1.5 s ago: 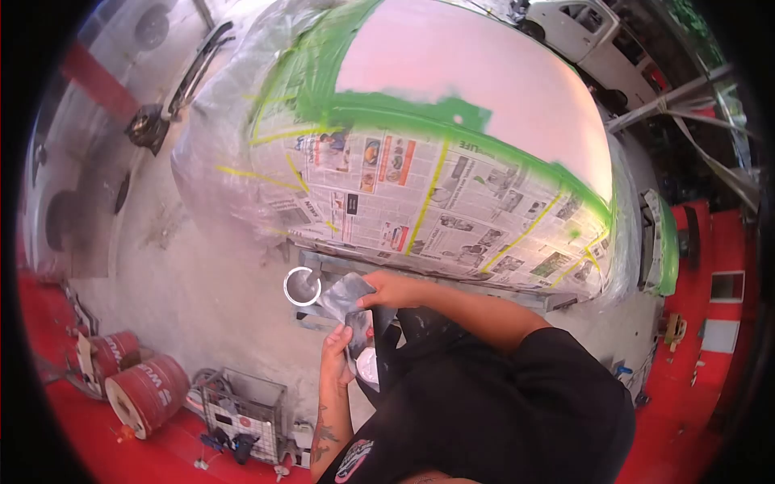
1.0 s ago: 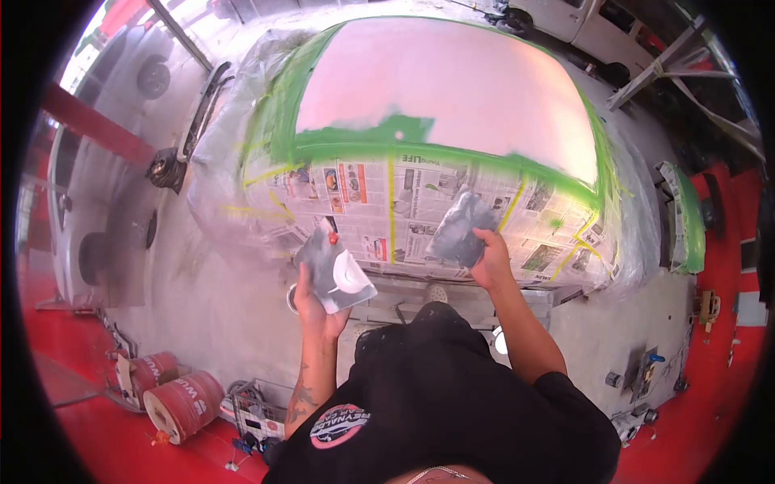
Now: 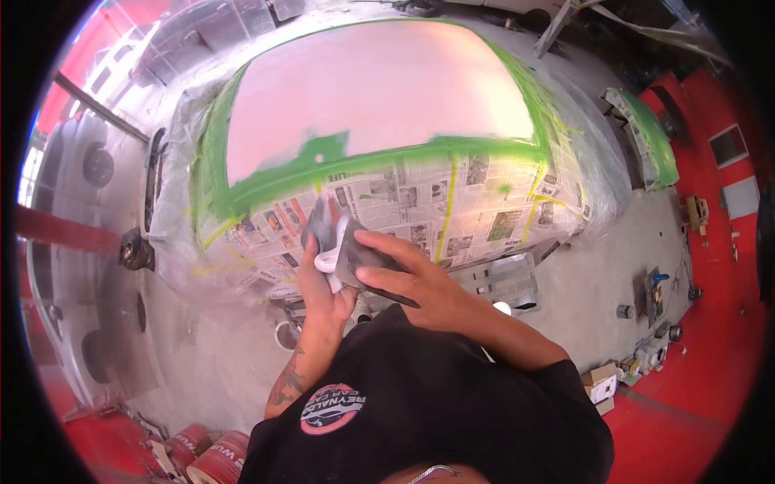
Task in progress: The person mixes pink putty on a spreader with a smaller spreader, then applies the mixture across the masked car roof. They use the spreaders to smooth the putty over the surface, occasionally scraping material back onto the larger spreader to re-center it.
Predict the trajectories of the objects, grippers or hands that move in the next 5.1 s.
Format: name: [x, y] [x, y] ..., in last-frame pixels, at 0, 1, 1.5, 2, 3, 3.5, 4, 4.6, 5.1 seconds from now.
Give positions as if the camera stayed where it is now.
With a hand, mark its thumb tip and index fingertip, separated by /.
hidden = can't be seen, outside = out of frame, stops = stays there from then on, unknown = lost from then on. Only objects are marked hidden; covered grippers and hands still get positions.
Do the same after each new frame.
metal spreader loaded with putty: [325, 242] [289, 240] [291, 236] [306, 232] [316, 240] [317, 221] [337, 244] [318, 227] [318, 231]
gray metal putty spreader: [369, 263] [367, 264] [363, 234] [348, 237] [392, 227] [375, 256] [402, 228] [357, 240] [352, 246]
left hand: [309, 238]/[331, 218] [256, 245]/[280, 221] [266, 255]/[293, 228] [295, 250]/[320, 232] [277, 243]/[300, 221] [291, 221]/[311, 212] [303, 240]/[328, 225] [296, 248]/[332, 227] [305, 253]/[330, 225]
right hand: [385, 301]/[356, 277] [388, 298]/[349, 296] [393, 252]/[359, 223] [381, 258]/[345, 236] [401, 264]/[378, 222] [373, 293]/[352, 288] [420, 249]/[379, 230] [397, 263]/[357, 237] [387, 261]/[350, 239]

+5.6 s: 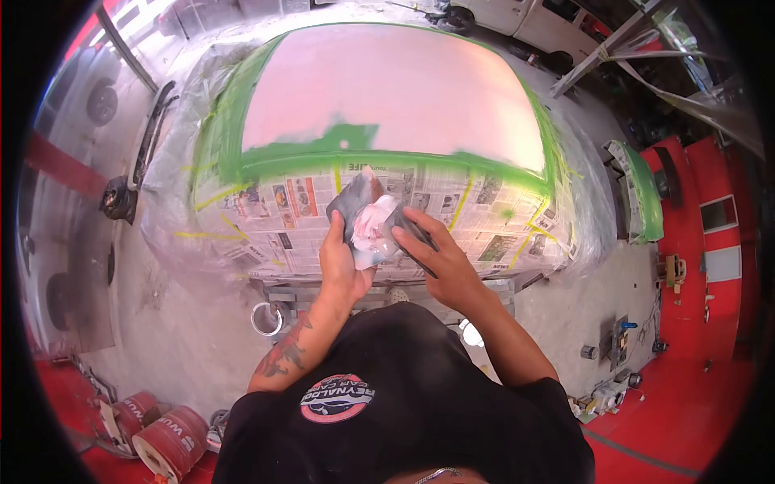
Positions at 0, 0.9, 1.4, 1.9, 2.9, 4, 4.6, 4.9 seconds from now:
metal spreader loaded with putty: [363, 217] [357, 214] [362, 225] [379, 225] [344, 203] [357, 214] [364, 210] [344, 203]
gray metal putty spreader: [408, 235] [409, 254] [420, 229] [431, 201] [379, 248] [402, 234] [432, 194] [393, 248]
left hand: [334, 211]/[367, 199] [335, 205]/[358, 221] [326, 215]/[353, 205] [361, 213]/[370, 220] [324, 220]/[356, 210] [322, 209]/[357, 198] [330, 197]/[356, 208] [318, 192]/[344, 202]
right hand: [424, 269]/[392, 236] [420, 288]/[389, 274] [439, 252]/[414, 224] [443, 224]/[417, 204] [413, 266]/[382, 240] [413, 253]/[382, 225] [446, 211]/[421, 179] [406, 280]/[371, 271]

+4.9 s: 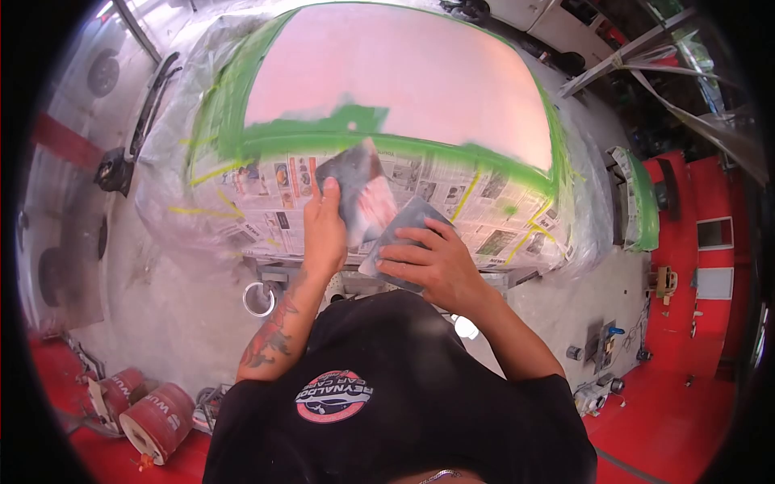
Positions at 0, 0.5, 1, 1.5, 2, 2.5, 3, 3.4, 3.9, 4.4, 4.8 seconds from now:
metal spreader loaded with putty: [357, 191] [370, 207] [363, 185] [364, 184] [356, 186] [366, 193] [363, 190] [372, 203] [358, 187] [361, 190] [362, 192]
gray metal putty spreader: [407, 242] [426, 215] [400, 221] [421, 195] [415, 206] [435, 211] [408, 230] [416, 217] [422, 203] [403, 215] [402, 199]
left hand: [331, 178]/[357, 189] [325, 196]/[361, 182] [344, 204]/[366, 191] [343, 204]/[361, 180] [321, 188]/[358, 171] [327, 186]/[354, 175] [338, 181]/[355, 191] [341, 192]/[371, 180] [336, 199]/[368, 191] [351, 201]/[382, 194] [338, 212]/[368, 202]
right hand: [417, 276]/[383, 265] [444, 241]/[419, 209] [430, 242]/[403, 211] [444, 218]/[423, 179] [434, 235]/[398, 207] [431, 232]/[427, 200] [420, 258]/[382, 250] [420, 241]/[399, 209] [436, 234]/[411, 197] [430, 240]/[403, 206] [424, 229]/[400, 189]

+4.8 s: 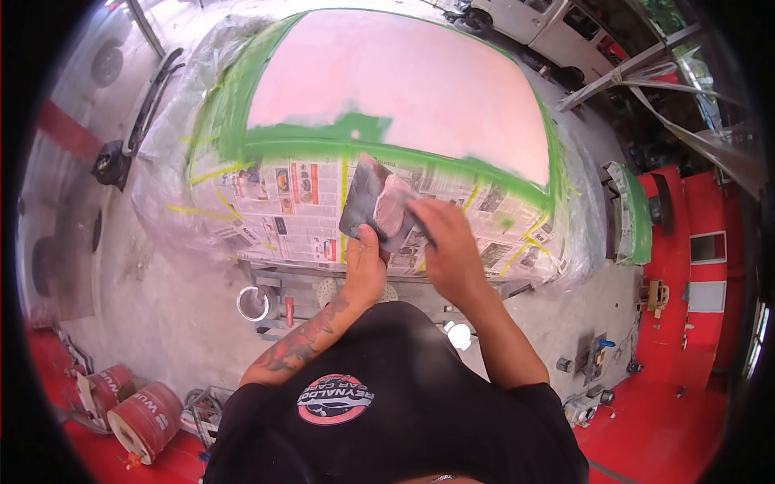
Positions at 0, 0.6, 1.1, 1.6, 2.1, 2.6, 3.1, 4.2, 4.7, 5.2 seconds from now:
metal spreader loaded with putty: [372, 204] [364, 202] [361, 206] [352, 209] [345, 209] [345, 215] [358, 221] [349, 205] [341, 206] [340, 223]
gray metal putty spreader: [413, 214] [395, 223] [391, 219] [399, 226] [409, 249] [396, 254] [419, 219] [384, 228] [374, 227] [416, 223]
left hand: [348, 224]/[377, 214] [357, 222]/[374, 204] [353, 228]/[373, 212] [313, 209]/[350, 190] [305, 210]/[335, 197] [322, 204]/[343, 205] [319, 215]/[350, 200] [339, 222]/[353, 203] [322, 218]/[343, 198] [308, 217]/[332, 206]
right hand: [433, 244]/[413, 205] [423, 241]/[398, 207] [424, 238]/[392, 203] [413, 249]/[384, 221] [418, 258]/[397, 239] [410, 280]/[377, 272] [435, 244]/[408, 219] [411, 241]/[388, 213] [408, 243]/[381, 218] [411, 255]/[408, 219]

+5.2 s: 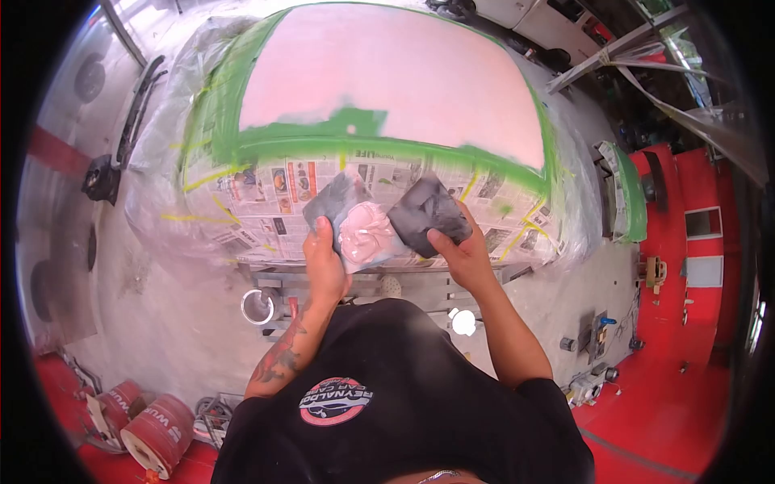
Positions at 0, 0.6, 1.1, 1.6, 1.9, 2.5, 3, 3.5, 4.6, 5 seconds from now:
metal spreader loaded with putty: [351, 221] [362, 211] [376, 217] [373, 233] [453, 240] [498, 212] [515, 184] [489, 197] [318, 209] [306, 177]
gray metal putty spreader: [427, 217] [396, 243] [424, 240] [494, 265] [536, 263] [558, 274] [561, 223] [561, 213] [373, 165] [374, 165]
left hand: [318, 218]/[340, 204] [351, 201]/[362, 217] [347, 194]/[373, 195] [350, 220]/[367, 219] [435, 227]/[449, 228] [492, 194]/[495, 198] [505, 174]/[504, 175] [471, 187]/[480, 192] [298, 213]/[304, 203] [287, 182]/[294, 173]
right hand: [425, 249]/[420, 214] [399, 276]/[370, 259] [431, 270]/[409, 242] [497, 271]/[503, 255] [541, 267]/[541, 254] [566, 278]/[561, 270] [565, 239]/[563, 217] [565, 218]/[566, 206] [384, 165]/[363, 150] [383, 163]/[364, 149]

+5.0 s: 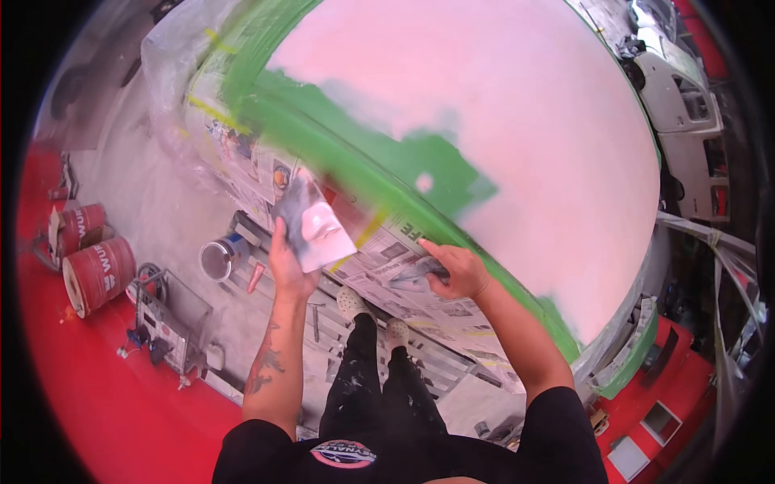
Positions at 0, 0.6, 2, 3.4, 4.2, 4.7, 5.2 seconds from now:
metal spreader loaded with putty: [311, 223] [332, 159] [330, 103] [331, 112] stops
gray metal putty spreader: [418, 272] [419, 277] [384, 114] [417, 13] [385, 10] [428, 29] [468, 60]
left hand: [276, 218]/[300, 202] [298, 158]/[318, 143] [308, 114]/[322, 113] [301, 124]/[309, 113] stops
right hand: [432, 274]/[421, 241] [431, 279]/[419, 248] [417, 125]/[378, 113] [443, 8]/[418, 10] [417, 1]/[389, 5] [456, 28]/[430, 29] [499, 69]/[466, 61]

